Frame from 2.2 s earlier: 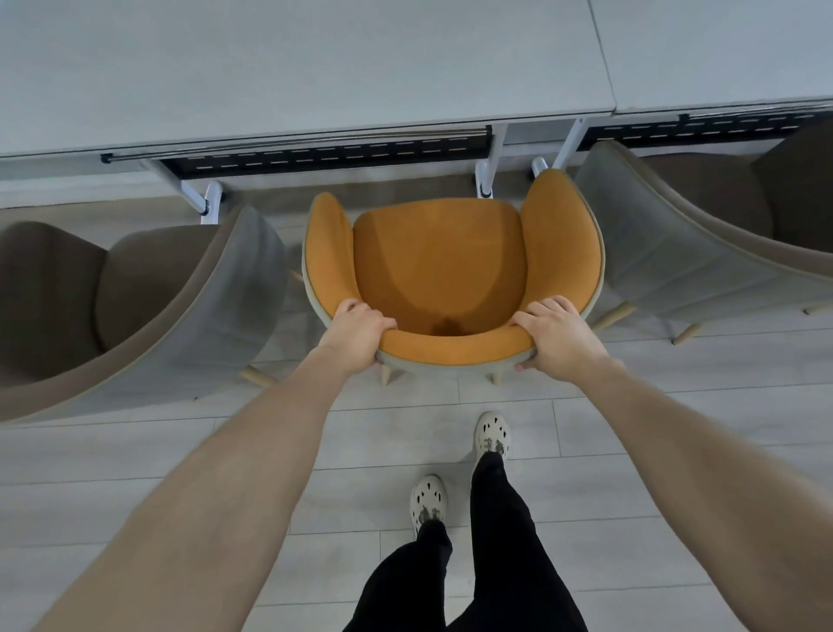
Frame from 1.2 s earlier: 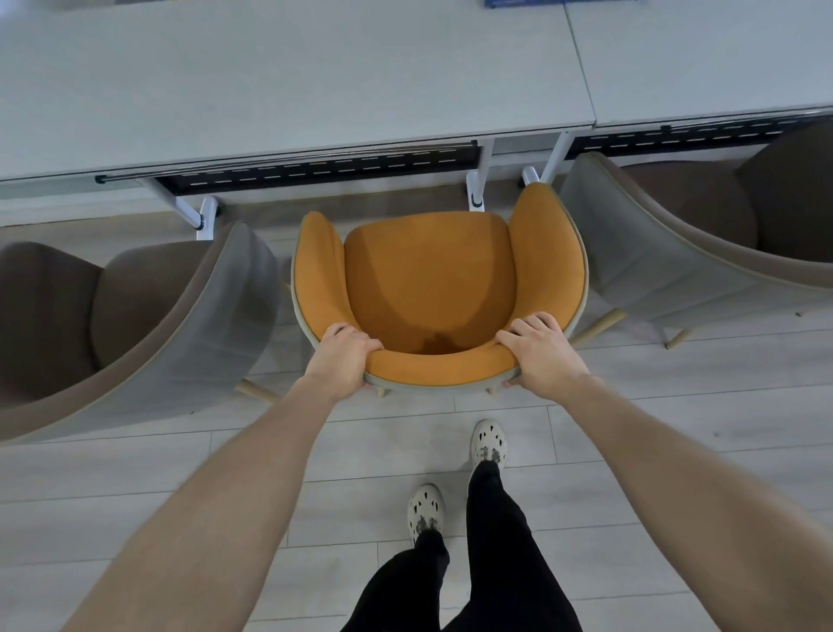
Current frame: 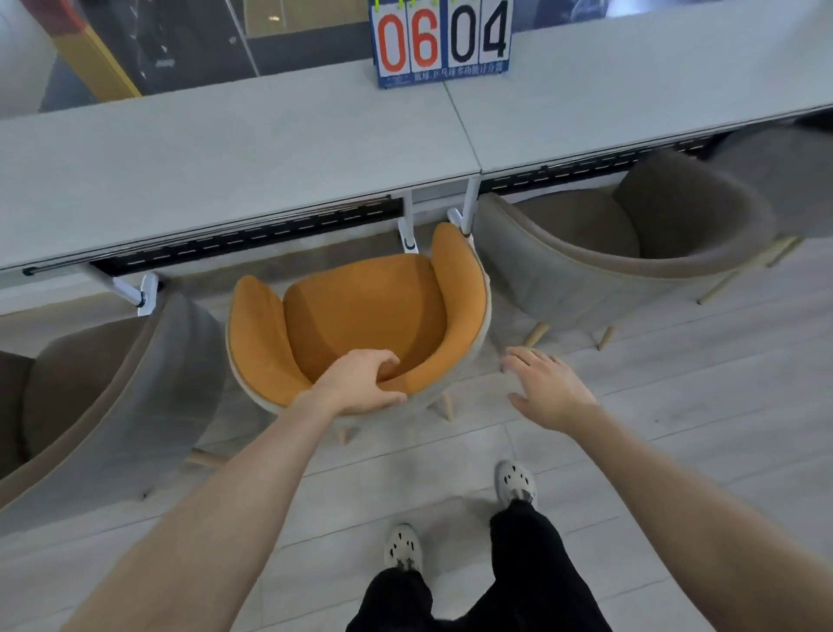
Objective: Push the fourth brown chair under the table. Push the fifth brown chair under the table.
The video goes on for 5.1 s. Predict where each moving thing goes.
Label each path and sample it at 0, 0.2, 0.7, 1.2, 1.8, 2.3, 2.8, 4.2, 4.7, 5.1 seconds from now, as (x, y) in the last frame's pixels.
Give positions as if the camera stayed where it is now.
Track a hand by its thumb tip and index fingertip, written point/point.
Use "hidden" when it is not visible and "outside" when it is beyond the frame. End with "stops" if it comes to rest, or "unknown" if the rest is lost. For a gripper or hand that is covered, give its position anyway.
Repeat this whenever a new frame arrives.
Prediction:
brown armchair with gray back: (614, 241) (614, 241) (581, 254) (581, 267) (614, 305) (602, 275) (604, 274) (605, 281) (604, 281) (588, 279)
left hand: (412, 398)/(402, 361) (478, 350)/(469, 322) (629, 308)/(608, 261) (636, 317)/(619, 295) (673, 362)/(665, 337) (654, 324)/(644, 297) (652, 325)/(642, 303) (658, 337)/(640, 313) (666, 343)/(640, 312) (748, 269)/(723, 274)
right hand: (508, 393)/(503, 357) (600, 363)/(600, 326) (730, 291)/(707, 245) (732, 302)/(719, 277) (781, 359)/(762, 324) (753, 311)/(737, 280) (754, 310)/(739, 280) (751, 321)/(736, 290) (754, 323)/(737, 291) outside

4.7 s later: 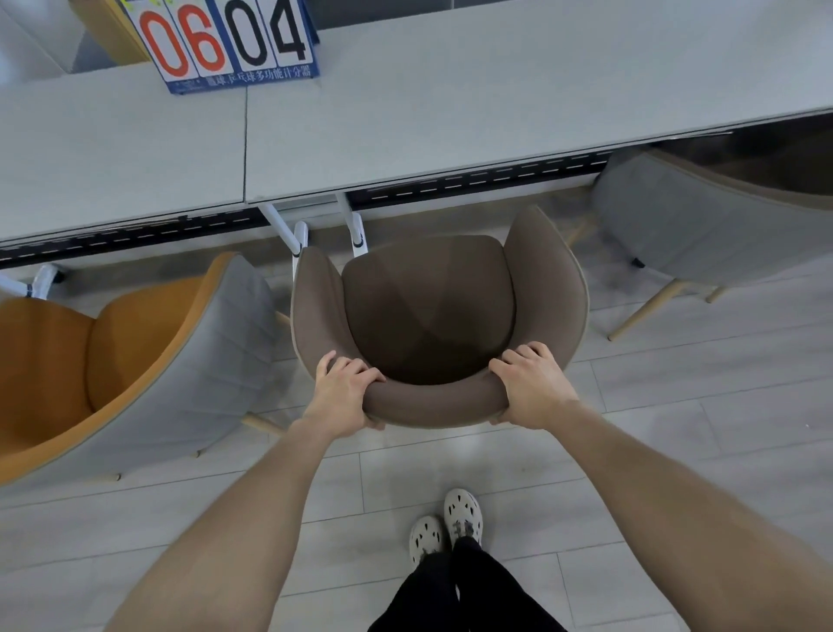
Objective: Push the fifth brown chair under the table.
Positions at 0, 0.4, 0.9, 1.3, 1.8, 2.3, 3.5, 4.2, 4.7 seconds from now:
brown armchair with gray back: (436, 323) (417, 319) stops
brown armchair with gray back: (724, 206) (724, 206) (724, 206) (706, 209) (689, 225) (684, 226) (665, 307) (657, 293) (660, 287)
left hand: (388, 429)/(383, 384) (476, 355)/(461, 355) (742, 287)/(718, 272) outside/(811, 197) (828, 249)/(804, 222) (810, 264)/(797, 241) (806, 409)/(796, 373) (820, 383)/(785, 338) outside/(757, 321)
right hand: (485, 419)/(492, 373) (593, 392)/(599, 361) outside outside outside outside outside outside outside

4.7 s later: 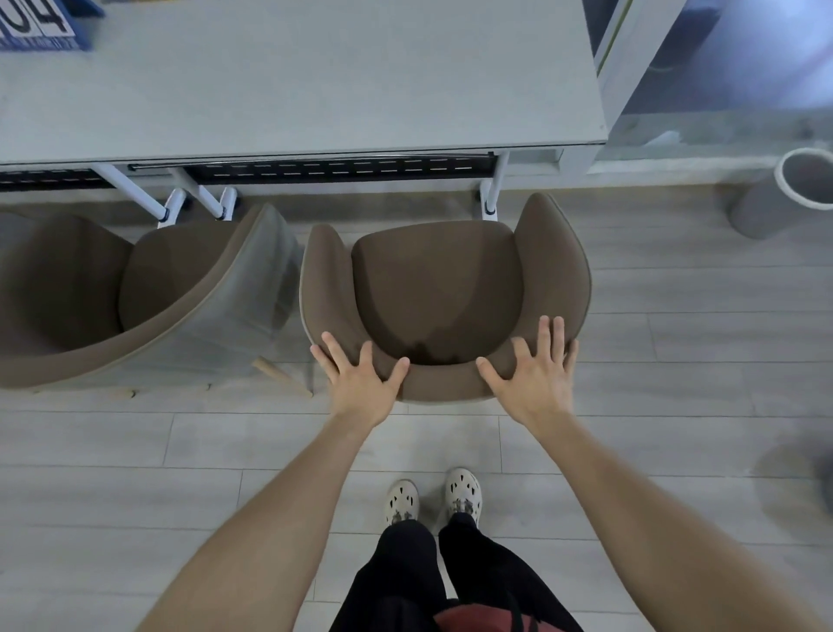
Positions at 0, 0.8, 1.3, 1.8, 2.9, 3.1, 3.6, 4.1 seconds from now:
left hand: (405, 358)/(368, 343) (388, 348)/(363, 336) (369, 346)/(313, 316) (378, 356)/(321, 325) (387, 334)/(332, 301) (388, 332)/(333, 300) (377, 383)/(389, 330) (396, 381)/(387, 338)
right hand: (482, 357)/(516, 344) (480, 349)/(513, 338) (520, 340)/(578, 322) (531, 358)/(587, 330) (542, 335)/(595, 312) (543, 332)/(598, 310) (453, 390)/(472, 343) (463, 390)/(474, 349)

